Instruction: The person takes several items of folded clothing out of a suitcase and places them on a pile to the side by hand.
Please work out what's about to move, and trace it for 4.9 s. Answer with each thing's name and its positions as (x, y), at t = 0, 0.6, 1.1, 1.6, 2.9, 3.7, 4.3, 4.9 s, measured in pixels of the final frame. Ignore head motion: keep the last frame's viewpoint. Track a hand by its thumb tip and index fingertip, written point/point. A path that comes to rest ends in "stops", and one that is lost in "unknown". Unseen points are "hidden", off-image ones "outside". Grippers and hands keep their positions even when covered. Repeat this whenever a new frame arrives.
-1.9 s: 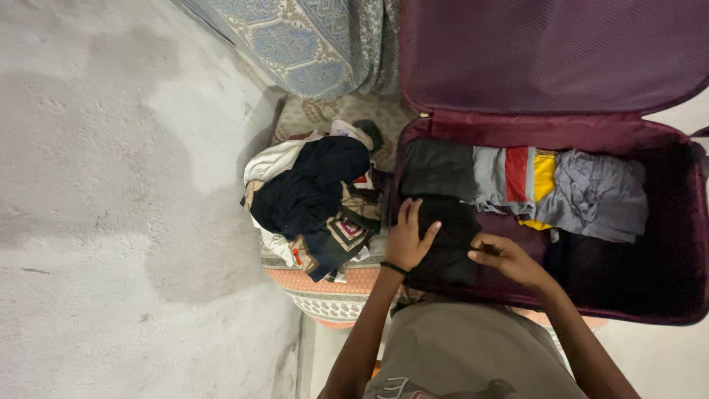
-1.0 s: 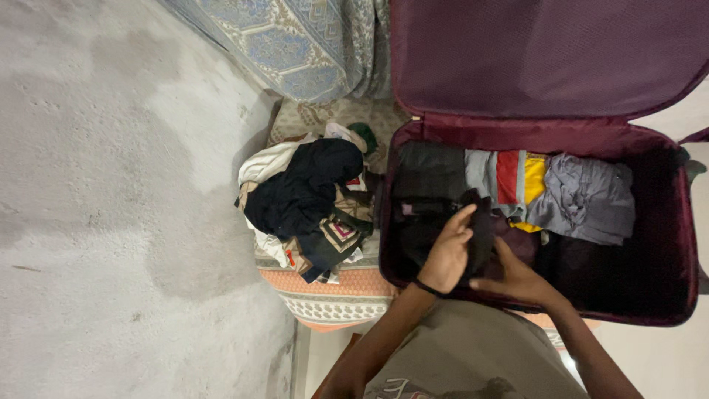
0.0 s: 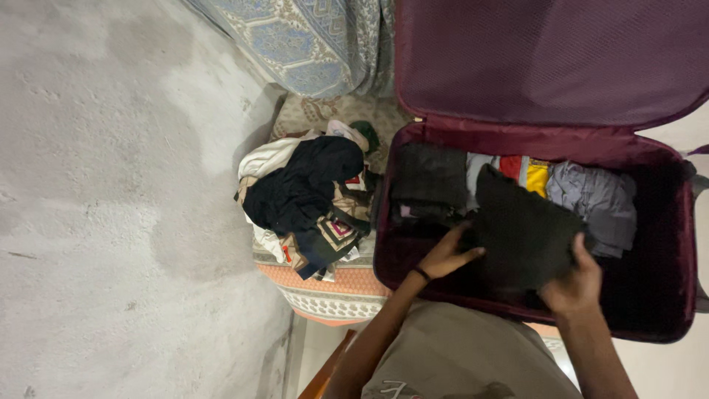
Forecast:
black garment with red and white print: (523, 235) (488, 246) (475, 259) (499, 254) (517, 231) (488, 234) (526, 238) (520, 217)
left hand: (482, 252)/(472, 220) (446, 247)/(434, 228) (434, 269)/(442, 241) (434, 282)/(457, 261) (465, 227)/(463, 206) (545, 348)/(563, 331) (469, 226)/(459, 189) (401, 153)/(407, 165)
right hand: (581, 233)/(551, 220) (470, 288)/(458, 271) (499, 252)/(500, 233) (551, 263)/(542, 260) (581, 227)/(581, 219) (512, 257)/(503, 221) (592, 238)/(572, 232) (623, 203)/(613, 199)

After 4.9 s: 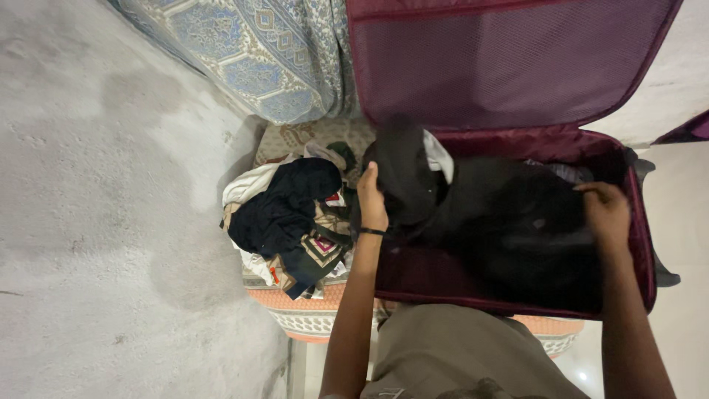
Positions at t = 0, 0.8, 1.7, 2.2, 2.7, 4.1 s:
black garment with red and white print: (493, 216) (501, 218) (443, 234) (443, 212) (467, 225) (387, 221)
left hand: (374, 166)/(383, 177) (434, 200)/(431, 189) (332, 221)/(339, 219) (384, 231)/(367, 216) (420, 207)/(420, 197) (316, 272)/(303, 243)
right hand: (587, 194)/(578, 191) (580, 186)/(575, 177) (452, 201)/(455, 171) (495, 171)/(484, 158) (511, 208)/(500, 178) (464, 149)/(457, 151)

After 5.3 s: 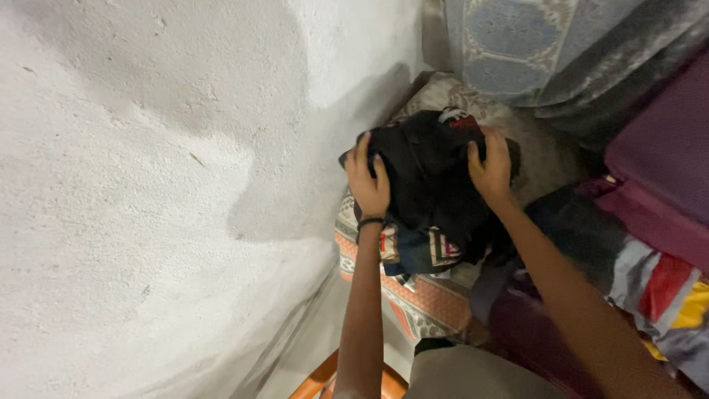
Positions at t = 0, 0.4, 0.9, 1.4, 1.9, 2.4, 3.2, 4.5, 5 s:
black garment with red and white print: (430, 175) (419, 172) (418, 174) (419, 175) (430, 192) stops
dark grey ribbed garment: (571, 233) (571, 233) (571, 233) (571, 233) (571, 233) (571, 233) (566, 250) (662, 328) (621, 317)
left hand: (377, 156)/(367, 134) (398, 169)/(374, 146) (402, 166)/(387, 146) (402, 164)/(386, 144) (460, 250)/(447, 220) (569, 313)/(569, 276) (567, 270)/(560, 261) (608, 338)/(633, 306) (663, 327)/(672, 325)
right hand: (471, 145)/(481, 125) (440, 160)/(447, 130) (432, 169)/(435, 147) (434, 169)/(436, 147) (498, 276)/(503, 249) (606, 342)/(633, 330) (586, 357)/(587, 340) outside/(706, 350) (591, 353)/(618, 334)

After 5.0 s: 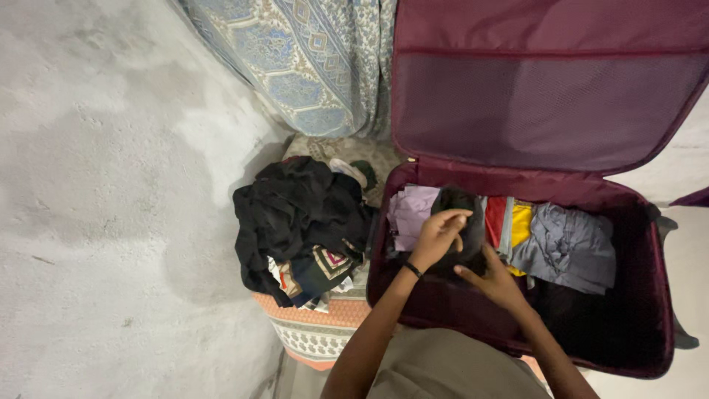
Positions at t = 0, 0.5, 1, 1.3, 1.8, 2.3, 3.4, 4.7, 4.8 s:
dark grey ribbed garment: (458, 227) (485, 212) (452, 231) (470, 231) (529, 246) (490, 245) (489, 231) (507, 239) (500, 252)
left hand: (463, 217)/(473, 213) (455, 260)/(447, 247) (448, 224)/(452, 225) (456, 238)/(452, 225) (386, 205)/(371, 193) (480, 234)/(474, 217) (425, 212)/(394, 165) (451, 231)/(444, 205) (452, 241)/(449, 217)
right hand: (464, 267)/(476, 242) (508, 228)/(502, 213) (459, 269)/(463, 228) (490, 246)/(487, 224) (652, 239)/(643, 217) (535, 240)/(526, 222) (571, 251)/(561, 228) (556, 248)/(555, 225) (554, 254)/(552, 245)

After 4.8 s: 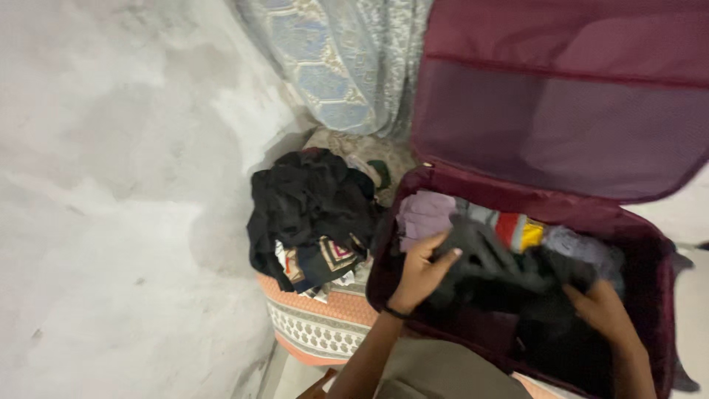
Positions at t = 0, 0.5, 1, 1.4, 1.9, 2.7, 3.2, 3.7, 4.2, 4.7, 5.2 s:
dark grey ribbed garment: (507, 275) (512, 272) (557, 263) (449, 209) (259, 126) (304, 190) (315, 189) (311, 196) (321, 205) stops
lilac shirt: (425, 217) (425, 217) (425, 217) (425, 217) (425, 217) (425, 217) (425, 217) (425, 217) (425, 217) (440, 225) (440, 217)
left hand: (461, 252)/(461, 230) (457, 279)/(441, 228) (480, 304)/(472, 308) (337, 237)/(342, 219) (211, 213)/(189, 173) (272, 203)/(258, 202) (314, 193)/(302, 179) (319, 213)/(299, 200) (413, 273)/(408, 245) (438, 252)/(438, 233) (467, 228)/(465, 222)
right hand: (563, 288)/(562, 278) (566, 286)/(567, 257) (539, 222)/(533, 194) (445, 181)/(435, 164) (275, 96)/(261, 88) (343, 171)/(353, 150) (329, 205)/(325, 185) (336, 233)/(329, 211) (471, 285)/(482, 267) (485, 297)/(495, 283) (479, 294)/(482, 276)

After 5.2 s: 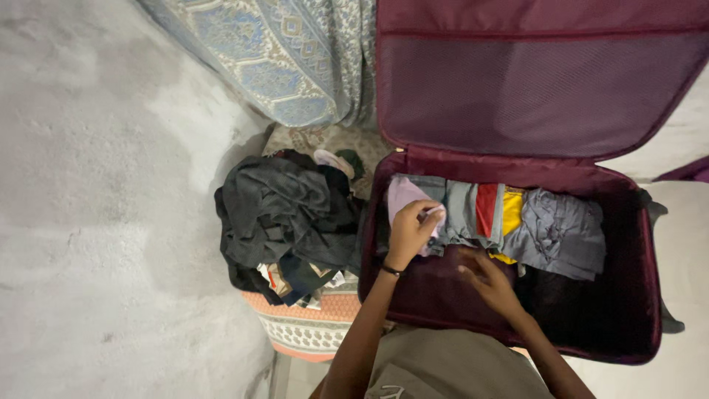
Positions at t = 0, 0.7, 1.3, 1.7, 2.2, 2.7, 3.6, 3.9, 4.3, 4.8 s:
lilac shirt: (411, 205) (455, 274) (445, 263) (472, 235) (492, 213) (460, 223) (521, 201) (493, 222) (490, 233) (502, 220)
left hand: (441, 212)/(438, 206) (448, 244)/(442, 215) (459, 246)/(458, 202) (411, 236)/(418, 198) (374, 190)/(375, 178) (402, 201)/(388, 153) (444, 197)/(379, 145) (416, 216)/(406, 179) (411, 225)/(408, 193) (419, 224)/(396, 179)
right hand: (462, 273)/(463, 253) (550, 213)/(536, 224) (478, 252)/(476, 226) (539, 193)/(530, 183) (615, 160)/(600, 140) (535, 239)/(530, 196) (580, 222)/(599, 167) (534, 226)/(565, 178) (529, 235)/(568, 197) (546, 224)/(607, 188)

